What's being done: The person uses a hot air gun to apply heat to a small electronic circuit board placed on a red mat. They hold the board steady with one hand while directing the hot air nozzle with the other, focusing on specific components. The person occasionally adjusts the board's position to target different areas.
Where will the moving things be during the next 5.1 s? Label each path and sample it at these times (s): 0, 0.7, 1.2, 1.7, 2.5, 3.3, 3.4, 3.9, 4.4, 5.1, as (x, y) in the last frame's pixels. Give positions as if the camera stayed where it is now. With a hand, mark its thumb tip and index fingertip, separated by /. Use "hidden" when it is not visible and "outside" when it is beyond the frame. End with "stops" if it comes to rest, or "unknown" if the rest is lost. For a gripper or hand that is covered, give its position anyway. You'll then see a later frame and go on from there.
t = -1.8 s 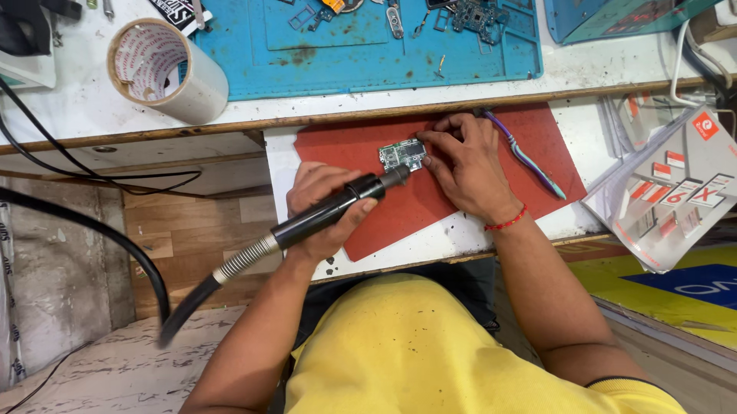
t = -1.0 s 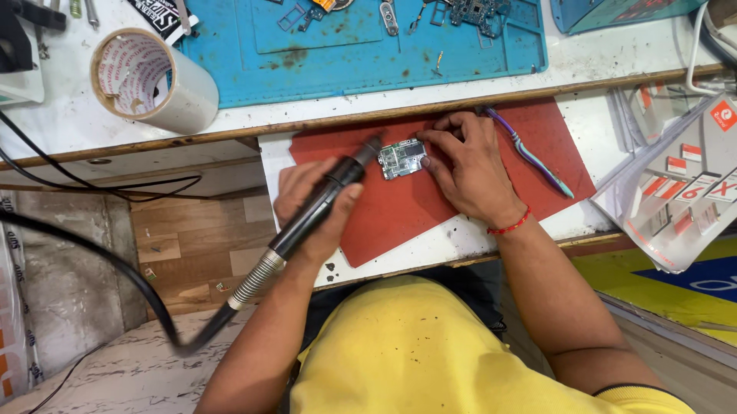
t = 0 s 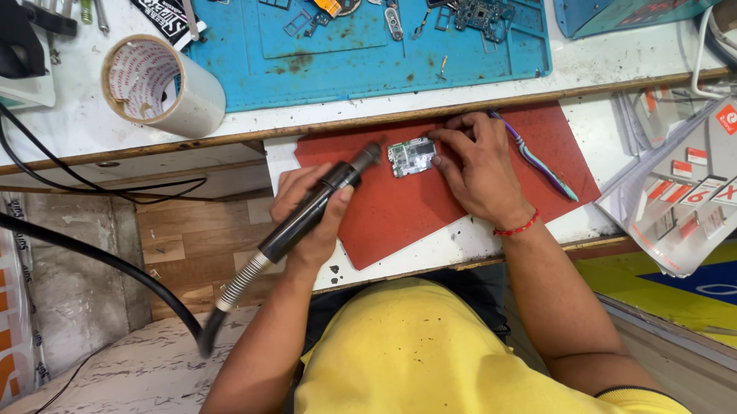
black hot air gun: (311, 210) (310, 205) (318, 210) (317, 208) (333, 217) (335, 220) (315, 204) (324, 209) (335, 216) (326, 214)
small green circuit board: (412, 156) (414, 154) (412, 164) (405, 174) (402, 168) (403, 161) (407, 157) (416, 154) (409, 165) (408, 165)
left hand: (358, 194)/(342, 172) (356, 190)/(336, 166) (368, 201)/(351, 177) (364, 190)/(344, 168) (378, 205)/(360, 175) (380, 206)/(358, 177) (365, 190)/(346, 167) (374, 197)/(352, 170) (381, 208)/(361, 175) (376, 202)/(357, 174)
right hand: (435, 160)/(432, 135) (439, 158)/(433, 132) (435, 166)/(429, 143) (428, 181)/(426, 155) (425, 177)/(423, 150) (428, 167)/(421, 142) (436, 161)/(427, 136) (442, 157)/(433, 129) (433, 169)/(425, 143) (430, 167)/(424, 143)

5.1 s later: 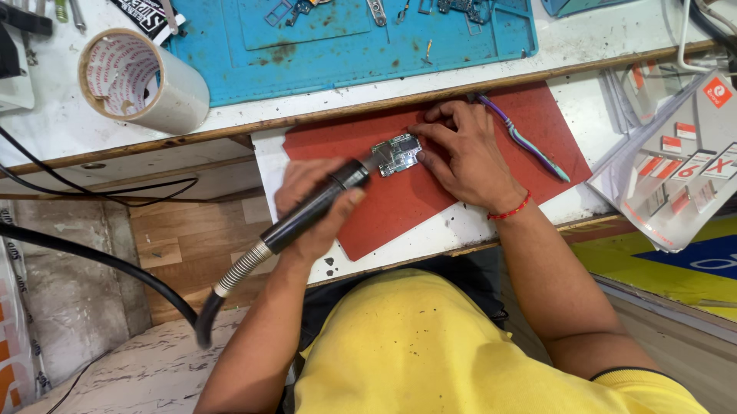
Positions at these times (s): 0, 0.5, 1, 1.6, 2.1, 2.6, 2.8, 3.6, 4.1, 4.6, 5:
black hot air gun: (316, 207) (319, 209) (317, 211) (309, 200) (308, 202) (307, 205) (319, 203) (328, 217) (325, 219) (323, 200) (312, 198)
right hand: (420, 155)/(413, 131) (421, 154)/(414, 128) (427, 144)/(420, 120) (413, 158)/(414, 118) (426, 145)/(418, 113) (425, 145)/(417, 121) (420, 161)/(410, 136) (420, 155)/(412, 128) (421, 157)/(413, 133) (424, 152)/(416, 122) (421, 160)/(412, 136)

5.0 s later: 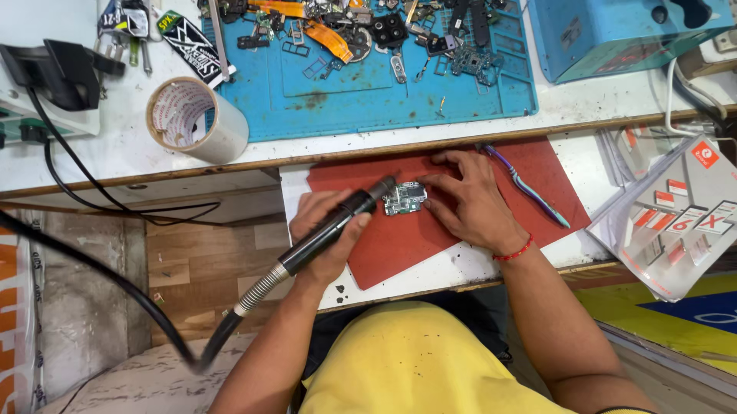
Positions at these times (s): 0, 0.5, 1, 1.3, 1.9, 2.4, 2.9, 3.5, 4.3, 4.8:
black hot air gun: (329, 231) (332, 233) (322, 243) (331, 259) (327, 246) (333, 246) (328, 251) (334, 253) (329, 251) (322, 243)
left hand: (375, 227)/(361, 203) (374, 228)/(358, 204) (369, 240)/(353, 214) (371, 253)/(358, 221) (367, 237)/(349, 210) (378, 245)/(358, 213) (376, 248)/(359, 220) (376, 243)/(353, 215) (371, 241)/(349, 212) (359, 230)/(341, 207)
right hand: (428, 202)/(420, 180) (426, 199)/(419, 176) (428, 195)/(424, 172) (428, 197)/(423, 173) (430, 196)/(424, 172) (420, 206)/(414, 181) (417, 208)/(411, 186) (420, 208)/(414, 185) (425, 197)/(422, 175) (416, 206)/(405, 176)

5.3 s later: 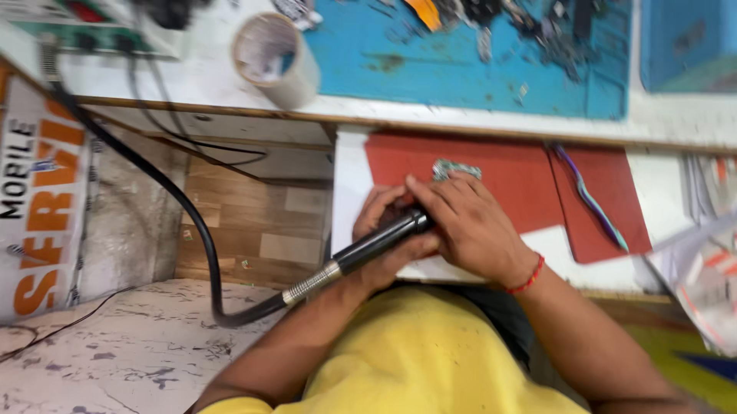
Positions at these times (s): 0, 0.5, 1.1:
black hot air gun: (381, 239) (297, 180) outside
left hand: (426, 244)/(405, 193) (254, 204)/(274, 186) (141, 30)/(186, 45)
right hand: (420, 233)/(409, 187) (446, 194)/(474, 148) (472, 234)/(503, 195)

